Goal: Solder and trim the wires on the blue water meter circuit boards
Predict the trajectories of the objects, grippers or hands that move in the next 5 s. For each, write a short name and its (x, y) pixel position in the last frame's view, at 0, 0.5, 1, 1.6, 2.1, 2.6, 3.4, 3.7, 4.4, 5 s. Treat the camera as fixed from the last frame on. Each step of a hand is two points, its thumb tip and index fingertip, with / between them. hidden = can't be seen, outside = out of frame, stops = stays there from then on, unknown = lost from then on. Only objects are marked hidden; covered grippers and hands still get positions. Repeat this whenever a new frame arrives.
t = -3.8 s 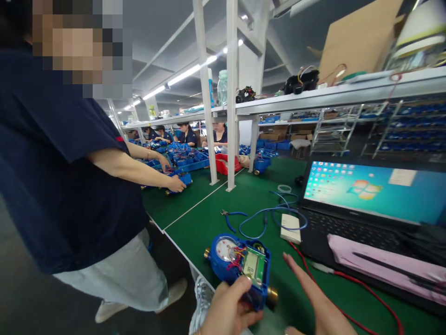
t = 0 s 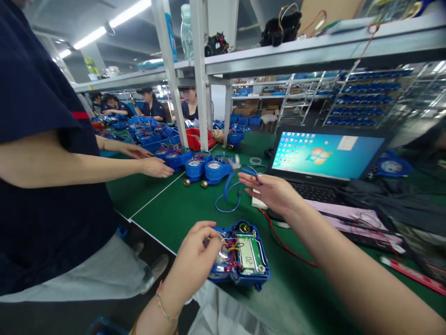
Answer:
blue water meter with open circuit board: (236, 255) (236, 256) (237, 257) (231, 259) (229, 259) (232, 255) (249, 256) (254, 256) (272, 264) (272, 263)
blue-handled wire cutters: (236, 171) (373, 191) (301, 266) (252, 276) (245, 272) (275, 237) (246, 217) stops
red cable with gray probe tip: (296, 253) (296, 253) (296, 253) (296, 253) (296, 253) (293, 249) (291, 245) (289, 245) (346, 240) (363, 252)
left hand: (218, 237)/(222, 248) (220, 236)/(220, 244) (220, 241)/(220, 245) (208, 251)/(214, 241) (206, 251)/(210, 251) (205, 248)/(205, 240) unknown
right hand: (253, 177)/(244, 185) (375, 222)/(368, 231) (307, 268)/(328, 316) (256, 278)/(276, 317) (247, 280)/(270, 303) (275, 244)/(286, 265) (302, 226)/(305, 225) (287, 224)/(286, 221) (311, 257)/(304, 253) (324, 257)/(313, 251)

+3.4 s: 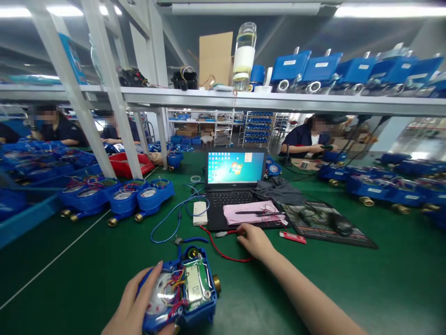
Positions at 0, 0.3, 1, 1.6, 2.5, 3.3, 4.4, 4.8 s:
blue water meter with open circuit board: (183, 296) (190, 293) (193, 298) (191, 297) (193, 289) (196, 290) (195, 284) (194, 284)
red cable with gray probe tip: (230, 257) (228, 258) (241, 239) (246, 244) (239, 259) (243, 273) stops
right hand: (236, 234)/(237, 232) (225, 237)/(224, 234) (227, 268)/(220, 268) (226, 267)/(223, 263) (215, 290)/(209, 290) (210, 295)/(200, 296) (208, 291)/(200, 291) (209, 293)/(200, 291)

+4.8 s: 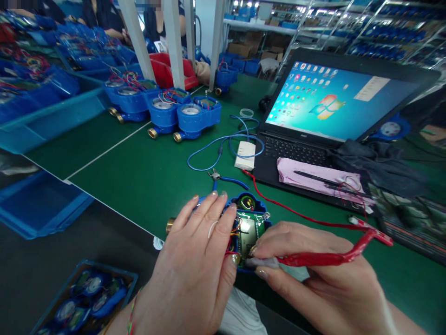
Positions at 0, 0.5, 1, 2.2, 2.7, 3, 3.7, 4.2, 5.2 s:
red cable with gray probe tip: (324, 260) (324, 266) (323, 270) (317, 286) (315, 284) (324, 282) (323, 282) (317, 279) (313, 277)
right hand: (263, 261)/(256, 260) (260, 261)/(252, 262) (261, 266)/(249, 268) (253, 265)/(249, 270) (255, 265)/(250, 271) (254, 267)/(251, 273) (256, 267)/(250, 272) stops

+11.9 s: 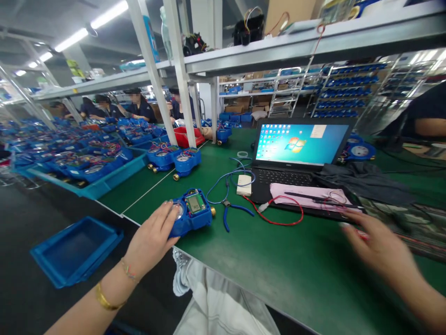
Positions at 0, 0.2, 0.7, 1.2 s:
blue water meter with open circuit board: (188, 212) (207, 229) (214, 231) (218, 234)
left hand: (174, 231)/(179, 209) (191, 244)/(198, 221) (206, 242)/(208, 211) (217, 254)/(217, 216)
right hand: (322, 223)/(316, 216) (267, 227)/(262, 222) (261, 228)/(258, 218) (231, 253)/(227, 220)

